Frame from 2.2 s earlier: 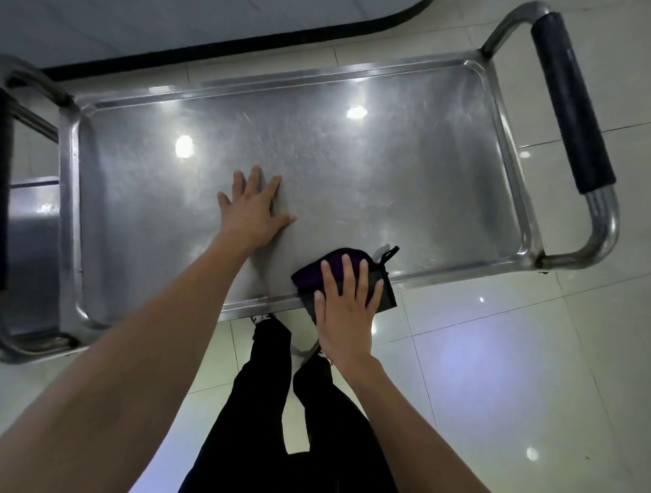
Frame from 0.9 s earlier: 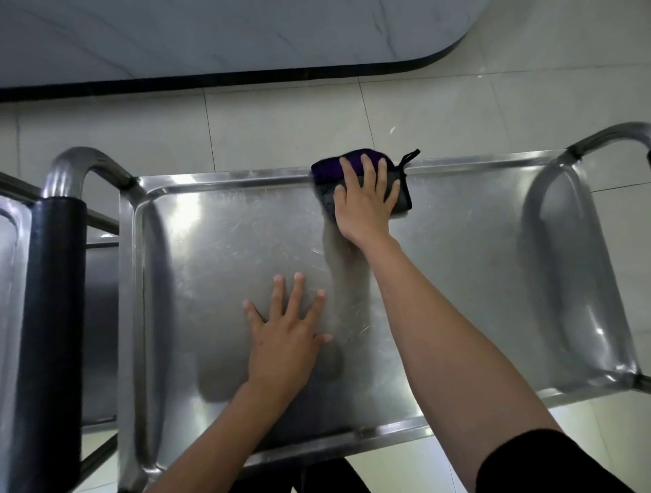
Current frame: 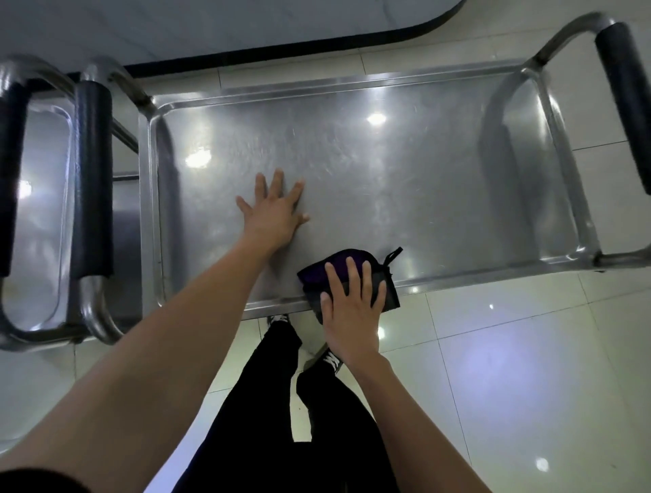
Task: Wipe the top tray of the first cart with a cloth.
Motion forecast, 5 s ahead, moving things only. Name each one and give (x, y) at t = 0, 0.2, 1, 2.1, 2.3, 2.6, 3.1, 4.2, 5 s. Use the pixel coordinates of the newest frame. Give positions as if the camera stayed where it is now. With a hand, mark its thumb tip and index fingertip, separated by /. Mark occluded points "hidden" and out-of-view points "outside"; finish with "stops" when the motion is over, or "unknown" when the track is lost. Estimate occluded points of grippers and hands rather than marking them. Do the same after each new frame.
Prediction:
purple and gray cloth: (349, 282) (349, 282) (291, 145) (282, 181) (281, 218) (269, 289) (261, 235) (209, 166) (204, 292)
left hand: (306, 215)/(298, 180) (299, 214)/(288, 180) (251, 212)/(251, 180) (251, 212)/(236, 182) (229, 240)/(218, 220) (226, 262)/(214, 234) (219, 259)/(216, 237) (235, 259)/(213, 238) (233, 350)/(228, 338)
right hand: (328, 292)/(334, 264) (327, 290)/(333, 262) (275, 149)/(279, 129) (274, 189)/(276, 165) (273, 236)/(276, 208) (263, 309)/(268, 276) (258, 251)/(259, 225) (208, 180)/(205, 156) (203, 303)/(198, 277)

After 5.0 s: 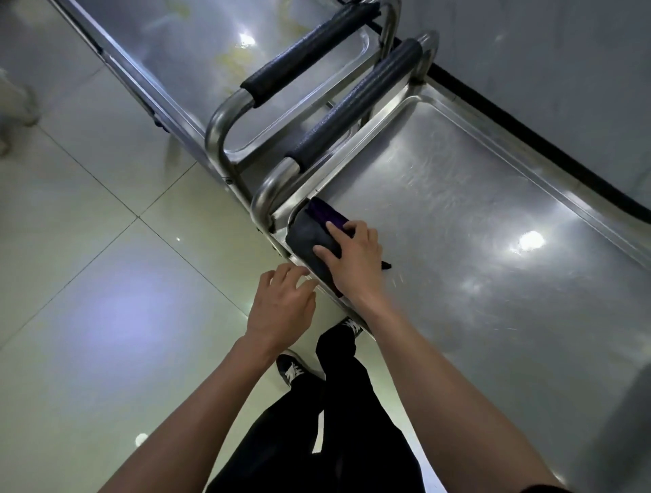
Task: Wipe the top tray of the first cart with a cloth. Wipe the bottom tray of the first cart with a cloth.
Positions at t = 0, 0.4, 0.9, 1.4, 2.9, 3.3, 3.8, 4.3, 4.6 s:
purple and gray cloth: (328, 238) (390, 188) (454, 114) (448, 177) (337, 397) (337, 359) (360, 307) (351, 295) (353, 295)
left hand: (306, 295)/(310, 284) (352, 251)/(351, 243) (389, 244)/(383, 213) (381, 246)/(377, 214) (266, 365)/(280, 343) (278, 323)/(291, 305) (307, 288)/(317, 280) (304, 283)/(312, 276) (301, 283)/(308, 272)
right hand: (321, 244)/(334, 224) (383, 191)/(391, 169) (445, 110)/(445, 96) (426, 182)/(438, 162) (328, 396)/(347, 380) (332, 357)/(349, 346) (356, 304)/(370, 296) (352, 287)/(367, 280) (343, 292)/(357, 280)

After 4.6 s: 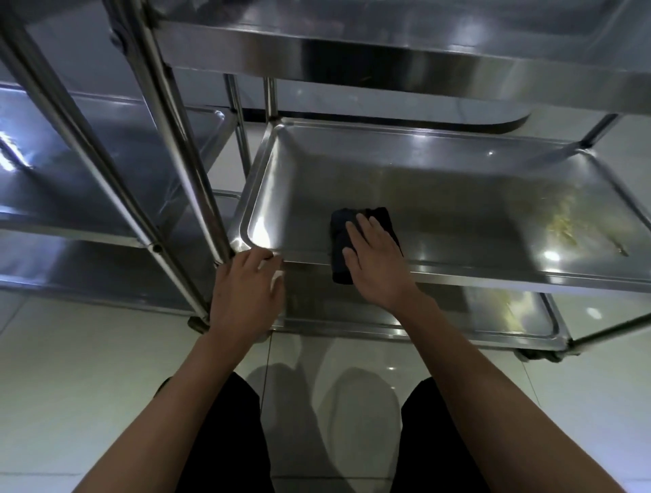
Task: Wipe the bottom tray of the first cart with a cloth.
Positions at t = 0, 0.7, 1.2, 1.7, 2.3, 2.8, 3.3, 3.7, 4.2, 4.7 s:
purple and gray cloth: (364, 243) (293, 224) (318, 227) (446, 246) (500, 255) (371, 223) (294, 205) (319, 208) (460, 232) (493, 235)
left hand: (278, 281)/(279, 260) (259, 287)/(258, 262) (260, 282)/(256, 268) (381, 260)/(373, 265) (367, 270)/(367, 262) (301, 255)/(299, 250) (295, 275)/(293, 259) (299, 272)/(292, 262) (385, 238)/(375, 236) (386, 244)/(379, 232)
right hand: (349, 247)/(352, 221) (277, 229)/(271, 209) (306, 232)/(299, 210) (443, 273)/(446, 272) (493, 253)/(493, 229) (356, 228)/(355, 205) (280, 209)/(272, 190) (304, 211)/(296, 192) (451, 230)/(448, 214) (480, 229)/(479, 209)

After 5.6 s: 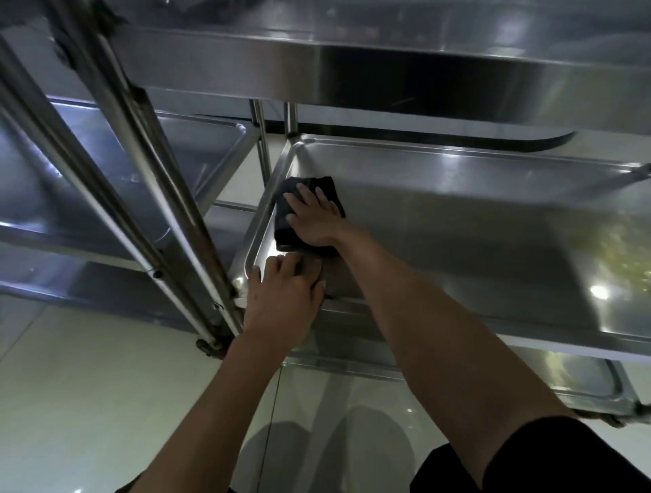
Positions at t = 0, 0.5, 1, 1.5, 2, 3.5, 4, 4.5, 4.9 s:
purple and gray cloth: (308, 212) (391, 220) (519, 278) (525, 299) (522, 299) outside outside (596, 287) (529, 277)
left hand: (320, 281)/(315, 258) (320, 278)/(315, 272) (452, 328)/(446, 306) (452, 328)/(448, 306) (444, 327)/(445, 310) (598, 327)/(567, 325) (604, 325)/(573, 325) (561, 324)/(517, 325) (530, 335)/(512, 331)
right hand: (289, 216)/(286, 195) (374, 221)/(372, 200) (511, 277)/(504, 254) (516, 332)/(522, 330) (508, 317)/(504, 309) outside outside (572, 288)/(562, 257) (510, 281)/(497, 251)

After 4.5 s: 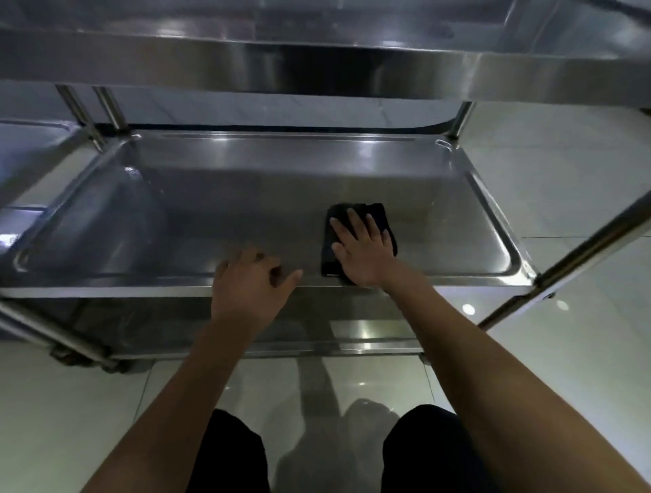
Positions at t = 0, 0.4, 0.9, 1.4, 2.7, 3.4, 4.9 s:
purple and gray cloth: (358, 239) (302, 237) (434, 265) (464, 249) (358, 218) (481, 231) (462, 212)
left hand: (298, 271)/(277, 279) (269, 284)/(266, 283) (350, 275)/(342, 274) (338, 259)/(329, 251) (297, 259)/(284, 243) (368, 250)/(355, 237) (405, 281)/(395, 257)
right hand: (336, 242)/(334, 218) (280, 243)/(278, 219) (416, 267)/(415, 239) (448, 250)/(447, 225) (339, 216)/(336, 195) (464, 223)/(463, 203) (445, 208)/(443, 197)

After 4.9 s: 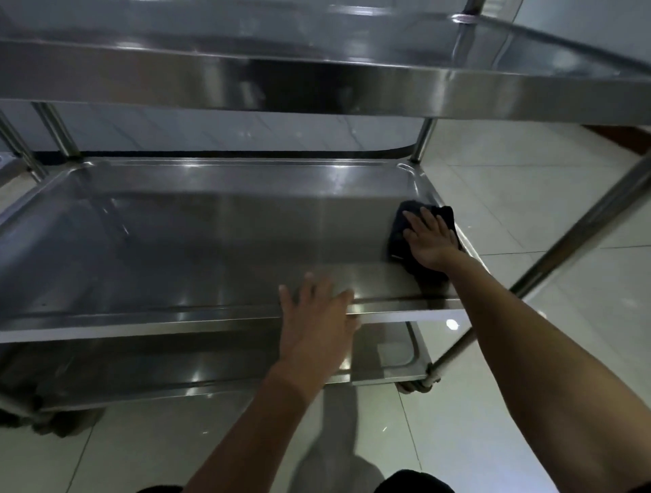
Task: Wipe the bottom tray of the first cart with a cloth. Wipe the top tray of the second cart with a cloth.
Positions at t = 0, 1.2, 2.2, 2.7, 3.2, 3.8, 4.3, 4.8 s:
purple and gray cloth: (423, 236) (410, 315) (434, 347) hidden hidden hidden outside outside
left hand: (361, 317)/(351, 289) (338, 324)/(335, 298) (332, 361)/(328, 323) unknown
right hand: (406, 233)/(405, 220) (379, 331)/(390, 287) (443, 403)/(422, 329) unknown

